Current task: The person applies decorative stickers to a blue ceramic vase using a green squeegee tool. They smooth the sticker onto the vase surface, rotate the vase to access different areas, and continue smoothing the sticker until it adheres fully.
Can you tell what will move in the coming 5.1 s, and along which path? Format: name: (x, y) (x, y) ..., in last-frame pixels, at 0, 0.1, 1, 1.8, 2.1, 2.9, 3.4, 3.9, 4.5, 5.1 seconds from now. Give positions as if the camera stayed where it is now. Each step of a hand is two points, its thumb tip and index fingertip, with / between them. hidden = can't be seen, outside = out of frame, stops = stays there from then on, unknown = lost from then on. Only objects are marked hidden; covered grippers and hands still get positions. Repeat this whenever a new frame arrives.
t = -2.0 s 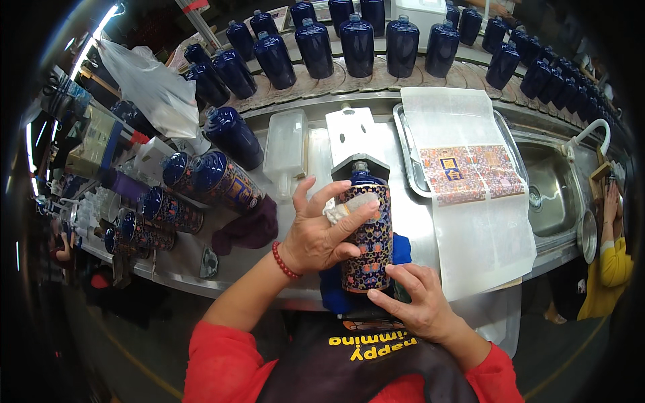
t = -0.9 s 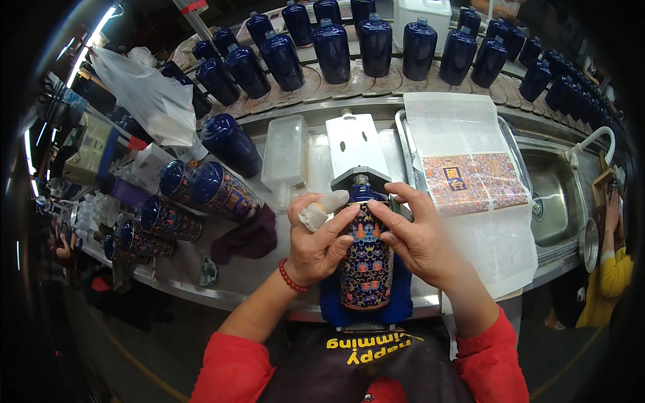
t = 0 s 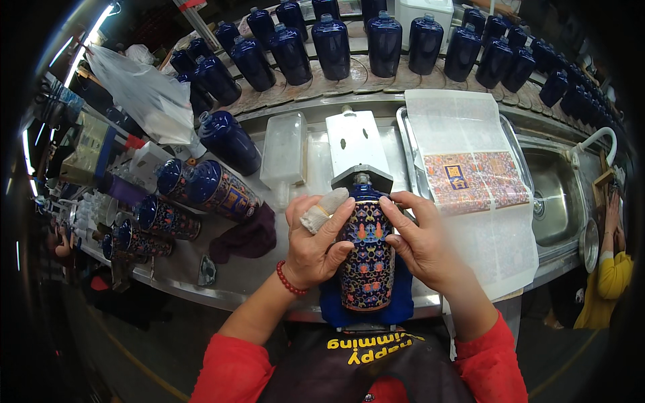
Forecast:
green squeegee: (406, 215) (406, 215) (406, 214) (398, 213) (401, 209) (386, 199) (364, 288) (401, 212) (392, 214) (425, 223)
left hand: (356, 247)/(351, 201) (356, 246)/(352, 201) (362, 256)/(354, 205) (364, 240)/(358, 203) (365, 252)/(366, 212) (335, 278)/(324, 228) (373, 302)/(347, 251) (373, 302)/(341, 249) (373, 302)/(341, 249) (379, 309)/(360, 257)
right hand: (389, 240)/(383, 202) (388, 240)/(382, 202) (387, 238)/(383, 201) (405, 219)/(398, 206) (409, 216)/(404, 203) (379, 223)/(371, 210) (382, 287)/(374, 280) (389, 248)/(385, 239) (391, 237)/(394, 224) (422, 210)/(424, 206)

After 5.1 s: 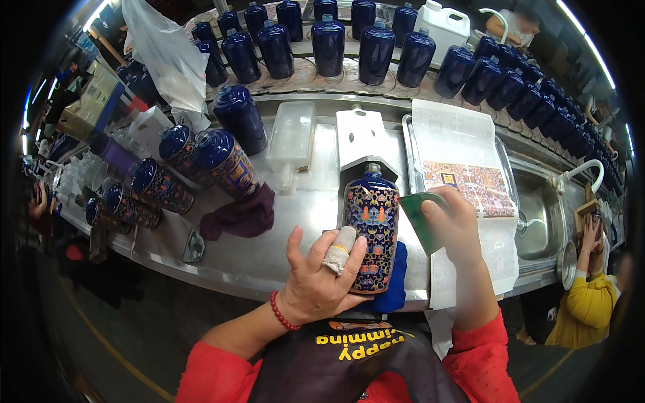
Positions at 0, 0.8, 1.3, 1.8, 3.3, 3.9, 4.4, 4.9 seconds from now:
green squeegee: (423, 219) (421, 217) (422, 220) (424, 213) hidden (371, 290) (407, 203) (378, 324)
left hand: (374, 297)/(363, 242) (368, 229)/(364, 188) (371, 233)/(365, 187) (374, 249)/(358, 189) (386, 257)/(364, 191) (368, 300)/(353, 234) (362, 295)/(333, 229) (360, 290)/(332, 227)
right hand: (423, 206)/(424, 203) (420, 204)/(421, 198) (420, 209)/(423, 198) (424, 210)/(425, 188) (404, 234)/(397, 194) (389, 280)/(383, 269) (397, 230)/(396, 215) (387, 309)/(383, 299)

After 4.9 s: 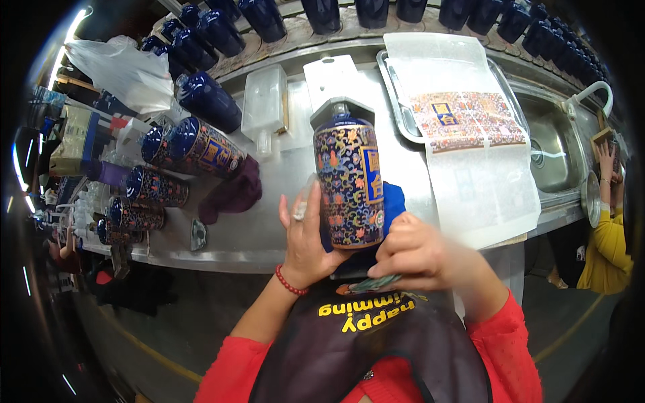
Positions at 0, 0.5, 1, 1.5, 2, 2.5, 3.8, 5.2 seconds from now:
blue ceramic vase with floral decal: (349, 181) (349, 179) (350, 179) (346, 179) (333, 180) (331, 183) (337, 179) (352, 178)
green squeegee: (377, 282) (378, 272) (378, 275) (379, 248) (394, 237) (399, 235) (392, 238) (410, 210)
left hand: (361, 246)/(313, 182) (364, 248)/(324, 177) (360, 241)/(327, 178) (354, 238)/(318, 180) (343, 235)/(299, 179) (344, 241)/(298, 184) (351, 242)/(300, 181) (359, 247)/(319, 175)
right hand: (387, 264)/(376, 254) (394, 269)/(385, 261) (394, 268)/(385, 260) (388, 257)/(386, 241) (388, 246)/(392, 234) (392, 244)/(396, 231) (386, 247)/(388, 233) (408, 224)/(408, 185)

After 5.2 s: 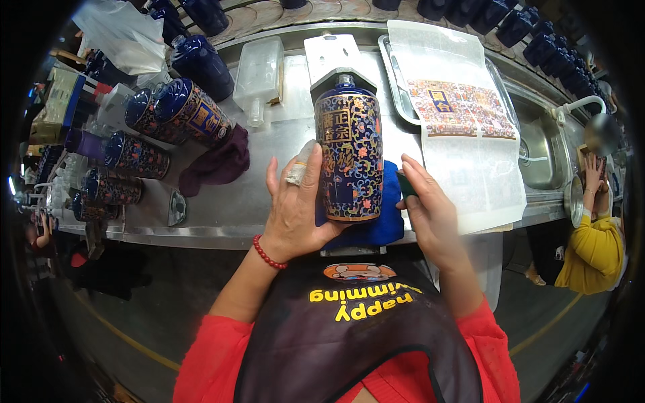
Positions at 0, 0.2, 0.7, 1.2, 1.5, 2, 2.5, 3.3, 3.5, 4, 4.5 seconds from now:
green squeegee: (406, 187) hidden hidden hidden hidden hidden hidden (400, 200) (408, 200) (399, 207) (402, 206)
left hand: (350, 224)/(317, 145) (354, 225)/(316, 146) (355, 226)/(320, 146) (348, 223)/(314, 145) (344, 228)/(307, 149) (354, 257)/(367, 230) (370, 242)/(384, 219) (354, 223)/(312, 156) (345, 220)/(313, 165) (332, 221)/(351, 214) (340, 223)/(360, 217)
right hand: (403, 202)/(406, 162) (368, 215)/(394, 153) (366, 219)/(386, 152) (369, 215)/(385, 153) (371, 215)/(386, 152) (372, 224)/(386, 156) (383, 193)/(378, 149) (401, 184)/(407, 166) (409, 190)/(408, 168) (401, 194)/(399, 174) (404, 194)/(403, 174)

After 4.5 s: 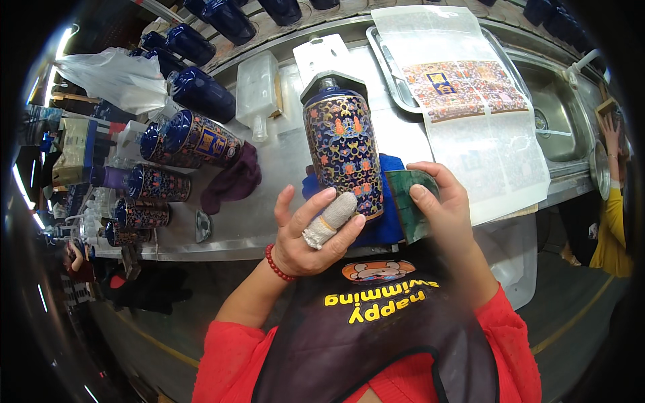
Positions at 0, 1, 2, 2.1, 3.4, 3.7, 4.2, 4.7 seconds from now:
green squeegee: (409, 201) (404, 190) (372, 245) (373, 263) (370, 252) (369, 250) (393, 233) (401, 208)
left hand: (348, 225)/(364, 218) (350, 247)/(359, 234) (355, 220)/(332, 171) (355, 219)/(330, 169) (360, 217)/(328, 153) (360, 215)/(329, 152) (369, 215)/(331, 150) (366, 255)/(349, 203)
right hand: (410, 189)/(407, 168) (399, 201)/(401, 183) (392, 247)/(380, 239) (392, 247)/(380, 239) (388, 251)/(371, 241) (389, 257)/(372, 250) (404, 235)/(386, 222) (402, 230)/(372, 207)

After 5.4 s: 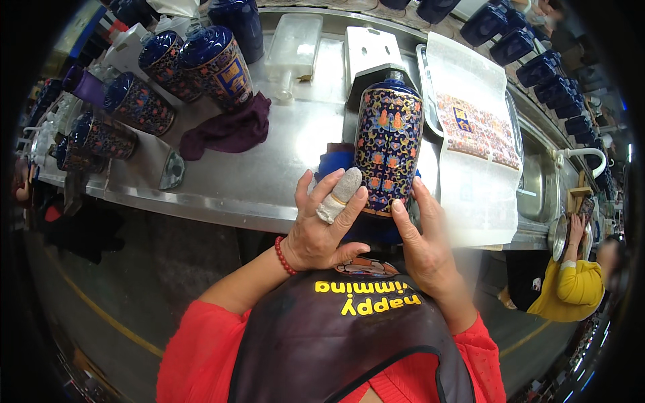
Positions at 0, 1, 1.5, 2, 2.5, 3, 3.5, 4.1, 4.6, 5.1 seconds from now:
green squeegee: (413, 213) (414, 232) (411, 233) (413, 232) (414, 230) (425, 231) (418, 239) (397, 236) stops
left hand: (370, 249)/(365, 191) (367, 244)/(367, 212) (367, 244)/(369, 213) (367, 243)/(368, 212) (367, 243)/(368, 210) (363, 236)/(372, 205) (359, 226)/(371, 198) (357, 215)/(360, 190) (361, 213)/(360, 188) (362, 212)/(360, 185)
right hand: (403, 231)/(390, 201) (424, 224)/(421, 199) (424, 224)/(419, 201) (425, 222)/(418, 198) (425, 221)/(418, 196) (434, 223)/(429, 198) (424, 237)/(428, 207) (391, 264)/(391, 247) (395, 260)/(395, 245) (400, 257)/(398, 245)

